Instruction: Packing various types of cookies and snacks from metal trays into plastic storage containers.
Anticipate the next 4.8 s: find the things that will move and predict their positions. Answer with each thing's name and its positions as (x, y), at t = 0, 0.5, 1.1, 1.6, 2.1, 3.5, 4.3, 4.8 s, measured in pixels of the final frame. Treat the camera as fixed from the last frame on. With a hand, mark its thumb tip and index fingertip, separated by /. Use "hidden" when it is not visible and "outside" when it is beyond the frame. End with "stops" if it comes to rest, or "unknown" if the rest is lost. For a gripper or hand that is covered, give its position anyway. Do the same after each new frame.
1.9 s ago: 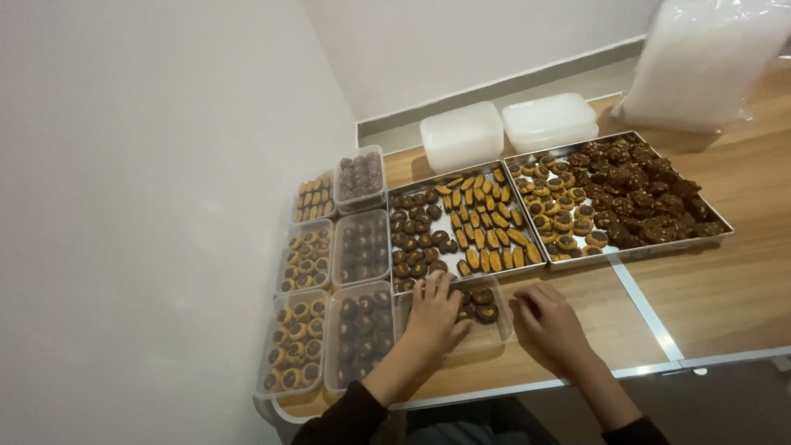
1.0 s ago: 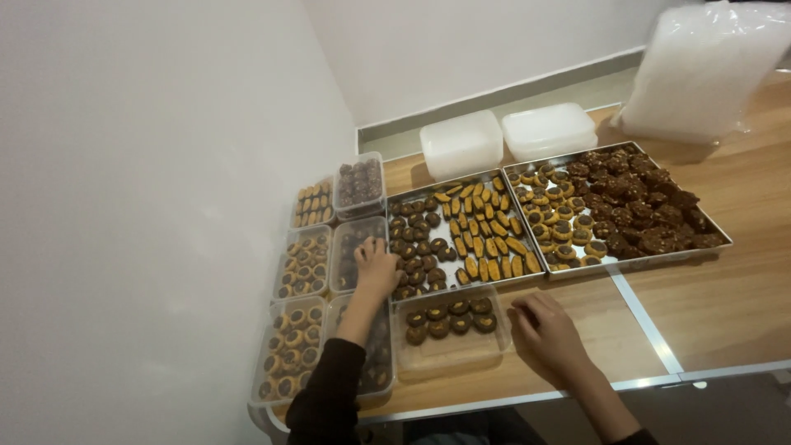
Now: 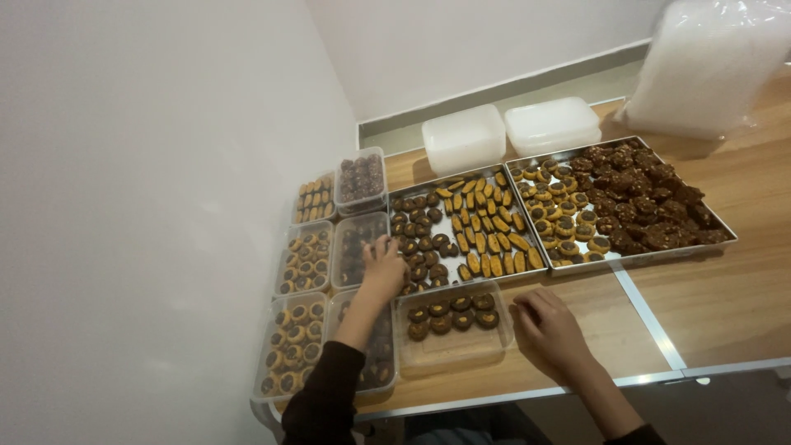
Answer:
round chocolate cookie with nut topping: (449, 250) (449, 250) (448, 251) (425, 273) (389, 307) (435, 348) (432, 350) (429, 350)
left hand: (401, 276)/(407, 281) (436, 255)/(443, 245) (444, 255)/(446, 238) (423, 255)/(416, 245) (406, 307)/(404, 291) (432, 344)/(432, 341) (425, 345)/(425, 346) (463, 370)/(440, 354)

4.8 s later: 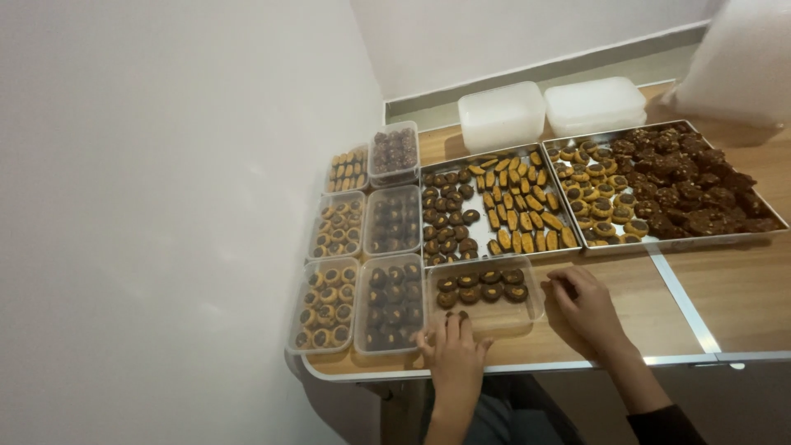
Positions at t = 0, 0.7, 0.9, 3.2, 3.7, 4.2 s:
right hand: (555, 284)/(547, 278) (553, 284)/(547, 278) (554, 284)/(547, 278) (516, 248)/(511, 238) (484, 221)/(474, 210) (485, 225)/(473, 215)

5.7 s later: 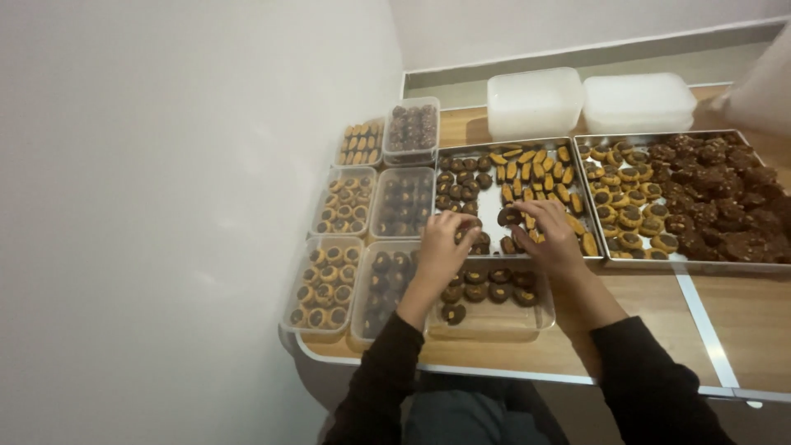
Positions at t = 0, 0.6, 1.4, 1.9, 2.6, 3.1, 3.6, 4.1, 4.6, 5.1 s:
round chocolate cookie with nut topping: (509, 218) (490, 230) (492, 231) (491, 236) (495, 244) (487, 275) (480, 301) (480, 307) stops
left hand: (480, 229)/(474, 222) (483, 237)/(490, 224) (492, 241)/(483, 233) (491, 249)/(481, 235) (489, 243)/(495, 237) (477, 282)/(473, 259) (477, 315)/(473, 292) (476, 322)/(473, 300) (474, 322)/(474, 299) (451, 322)/(455, 296)
right hand: (512, 228)/(513, 204) (503, 236)/(492, 230) (493, 242)/(501, 221) (495, 242)/(498, 230) (493, 251)/(498, 238) (496, 250)/(496, 231) (515, 228)/(511, 219) stops

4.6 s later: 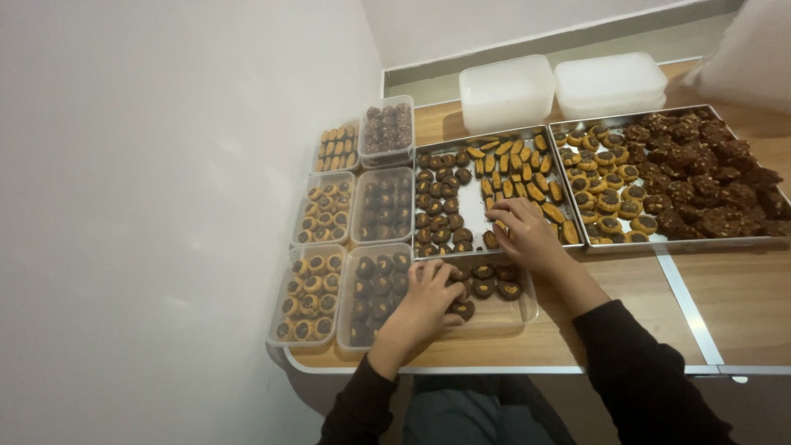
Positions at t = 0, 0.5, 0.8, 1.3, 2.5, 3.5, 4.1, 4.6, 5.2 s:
left hand: (459, 324)/(456, 301) (436, 326)/(438, 299) (437, 324)/(437, 302) (455, 324)/(457, 299) (458, 304)/(458, 288) (477, 302)/(480, 286) (486, 302)/(491, 284) (498, 303)/(501, 286) (488, 303)/(489, 284)

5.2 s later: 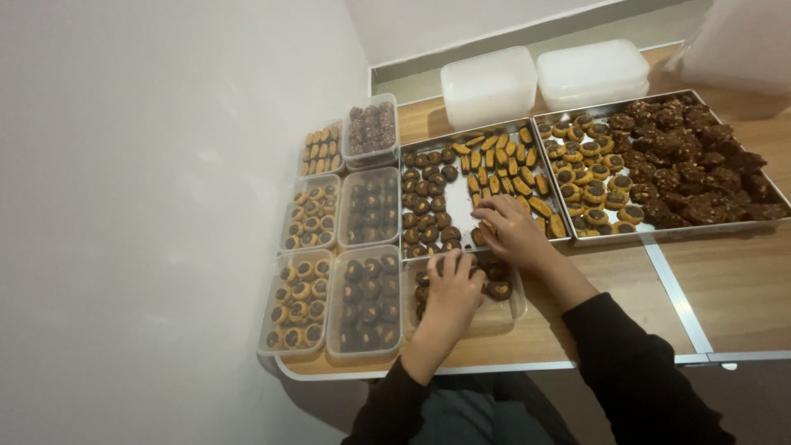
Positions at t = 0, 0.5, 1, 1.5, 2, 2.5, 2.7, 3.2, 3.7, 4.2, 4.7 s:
round chocolate cookie with nut topping: (447, 156) (447, 156) (447, 156) (447, 156) (447, 156) (447, 156) (447, 156) (447, 156) (448, 164) (449, 172) (449, 182)
left hand: (478, 300)/(478, 282) (473, 300)/(472, 282) (452, 303)/(451, 290) (455, 318)/(453, 311) (453, 321)/(453, 315) (419, 244)/(415, 243) (425, 214)/(422, 211) (443, 165)/(432, 155) (451, 161)/(440, 153) (449, 161)/(433, 148) (458, 193)/(449, 172)

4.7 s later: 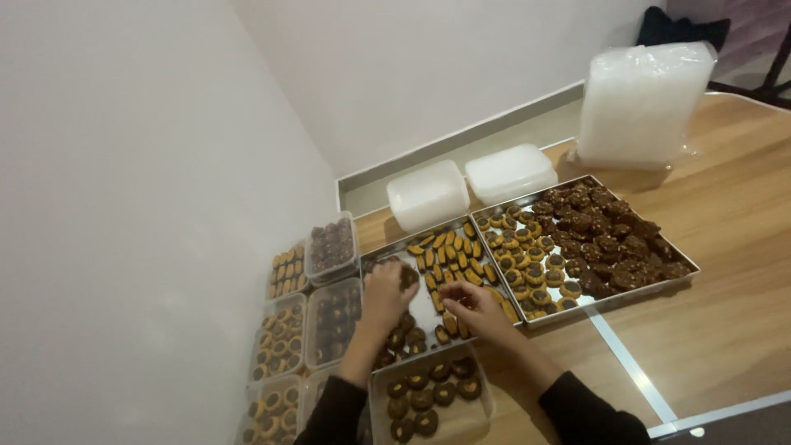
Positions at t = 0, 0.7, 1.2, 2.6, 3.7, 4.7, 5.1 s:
round chocolate cookie with nut topping: (408, 277) (436, 339) (448, 385) (456, 409) stops
left hand: (417, 285)/(406, 268) (432, 341)/(431, 321) (457, 401)/(449, 362) (451, 420)/(453, 396) (428, 419)/(425, 400) (412, 420)/(402, 408) (428, 423)/(425, 398)
right hand: (444, 306)/(438, 294) (431, 340)/(425, 323) (439, 323)/(430, 314) (444, 311)/(436, 303) stops

